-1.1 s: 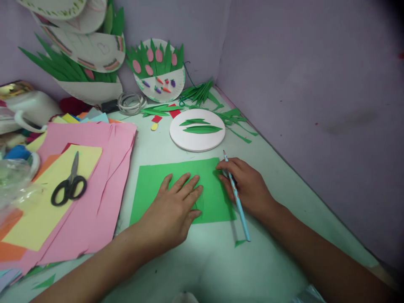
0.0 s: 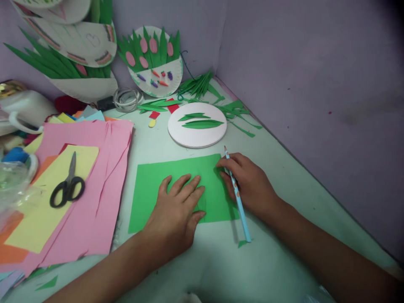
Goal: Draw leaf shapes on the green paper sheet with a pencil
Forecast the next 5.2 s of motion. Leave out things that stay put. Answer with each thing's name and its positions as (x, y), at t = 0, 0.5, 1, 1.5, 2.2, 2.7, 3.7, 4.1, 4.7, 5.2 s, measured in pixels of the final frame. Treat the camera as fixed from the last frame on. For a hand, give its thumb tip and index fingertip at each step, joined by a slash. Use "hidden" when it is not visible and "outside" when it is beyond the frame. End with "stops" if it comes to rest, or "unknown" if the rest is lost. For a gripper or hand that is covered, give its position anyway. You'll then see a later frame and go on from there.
light blue pencil: (237, 193) (292, 170) (269, 192) (252, 199) (252, 200) (258, 148) (248, 151) stops
left hand: (197, 208)/(205, 191) (196, 209)/(203, 191) (196, 209)/(204, 191) (196, 207)/(203, 187) (202, 207)/(205, 187) (203, 209)/(204, 189) (205, 214)/(204, 191) (208, 217)/(204, 191) (205, 211)/(205, 191) (204, 211)/(204, 191)
right hand: (224, 171)/(216, 169) (233, 153)/(222, 149) (224, 164)/(221, 157) (216, 172)/(211, 168) (215, 173)/(210, 168) (211, 154)/(208, 163) (205, 158)/(203, 174) (204, 159)/(203, 175) (204, 159)/(203, 175) (204, 161)/(206, 178)

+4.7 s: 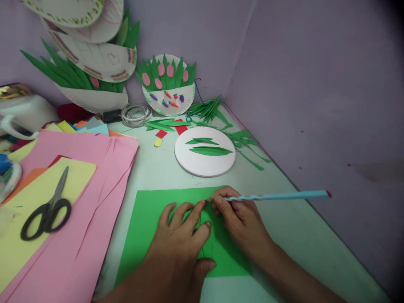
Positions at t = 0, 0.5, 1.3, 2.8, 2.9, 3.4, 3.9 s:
light blue pencil: (266, 197) (266, 195) (262, 195) (267, 208) (267, 208) (268, 208) (270, 206)
right hand: (215, 195)/(212, 213) (216, 197)/(215, 218) (217, 202)/(216, 220) (220, 213)/(222, 238) (220, 214)/(223, 239) (222, 213)/(223, 237) (223, 210)/(222, 232)

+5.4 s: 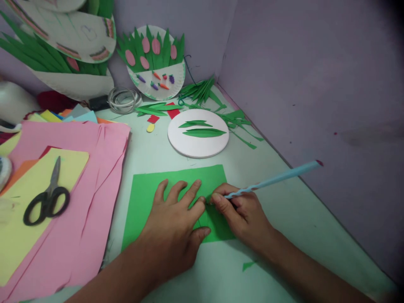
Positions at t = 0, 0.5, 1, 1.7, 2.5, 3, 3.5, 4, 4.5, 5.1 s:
light blue pencil: (260, 184) (266, 196) (272, 208) (274, 213) (280, 228) (283, 234) (279, 233) (266, 244) (266, 243) (268, 241)
left hand: (206, 227)/(205, 204) (205, 226)/(205, 204) (204, 226)/(204, 204) (202, 225)/(204, 204) (201, 225)/(204, 205) (202, 227)/(205, 206) (204, 232)/(205, 206) (206, 235)/(203, 211) (206, 234)/(203, 211) (196, 218)/(202, 208)
right hand: (215, 195)/(214, 212) (216, 203)/(214, 220) (217, 213)/(217, 230) (217, 219)/(218, 237) (217, 230)/(216, 247) (216, 236)/(216, 253) (220, 226)/(215, 238) (209, 226)/(202, 229) (212, 228)/(205, 234) (212, 227)/(205, 233)

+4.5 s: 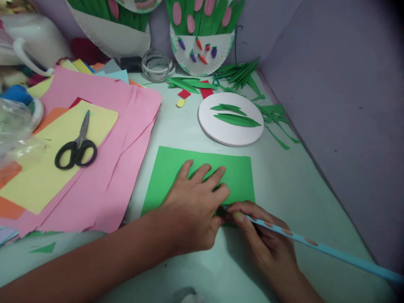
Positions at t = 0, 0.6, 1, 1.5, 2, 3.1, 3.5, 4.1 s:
light blue pencil: (302, 239) (305, 239) (308, 240) (311, 234) (312, 226) (305, 203) (302, 203) (304, 197)
left hand: (222, 217)/(223, 196) (216, 200)/(221, 193) (216, 197)/(220, 192) (218, 197)/(220, 192) (217, 197)/(220, 192) (222, 215)/(222, 196) (222, 218)/(222, 197) (223, 218)/(223, 197)
right hand: (236, 212)/(227, 216) (236, 212)/(228, 216) (237, 214)/(229, 218) (239, 218)/(232, 229) (240, 219)/(235, 237) (237, 198)/(231, 211) (233, 200)/(229, 211) (233, 196)/(226, 206)

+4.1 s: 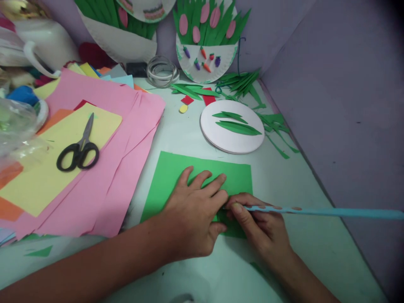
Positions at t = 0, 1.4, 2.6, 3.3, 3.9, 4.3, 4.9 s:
light blue pencil: (304, 210) (289, 188) (287, 179) (290, 174) (295, 175) (291, 174) (294, 177)
left hand: (222, 226)/(223, 205) (219, 220)/(229, 181) (230, 222)/(225, 212) (228, 217)/(222, 213) (227, 227)/(223, 205) (223, 229)/(225, 202) (223, 229)/(223, 198)
right hand: (233, 205)/(226, 215) (231, 188)/(227, 209) (232, 180)/(227, 199) (234, 170)/(226, 183) (236, 168)/(228, 181) (237, 166)/(227, 180) (241, 166)/(230, 178)

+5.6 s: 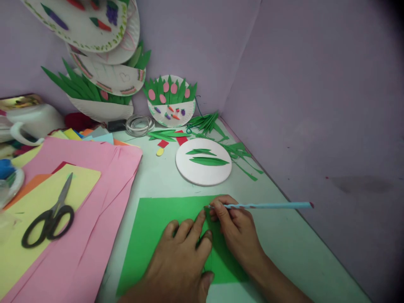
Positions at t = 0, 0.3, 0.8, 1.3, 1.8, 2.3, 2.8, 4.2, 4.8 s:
light blue pencil: (258, 205) (275, 219) (259, 218) (261, 217) (276, 255) (263, 244) (276, 260) (263, 273) (244, 255)
green paper leaf template: (210, 242) (210, 242) (209, 238) (186, 244) (182, 249) (189, 250) (191, 248) (191, 247) (193, 251)
left hand: (212, 275)/(211, 235) (201, 245)/(198, 234) (205, 249)/(203, 253) (177, 235)/(168, 266) (178, 262)/(187, 238) (184, 264)/(190, 235) (187, 264)/(193, 231) (191, 256)/(188, 226) (187, 232)/(187, 218)
right hand: (215, 200)/(210, 214) (225, 197)/(215, 200) (230, 198)/(217, 199) (229, 200)/(218, 201) (240, 216)/(232, 213) (235, 229)/(232, 214) (236, 209)/(235, 205) (243, 234)/(235, 222) (241, 237)/(226, 219)

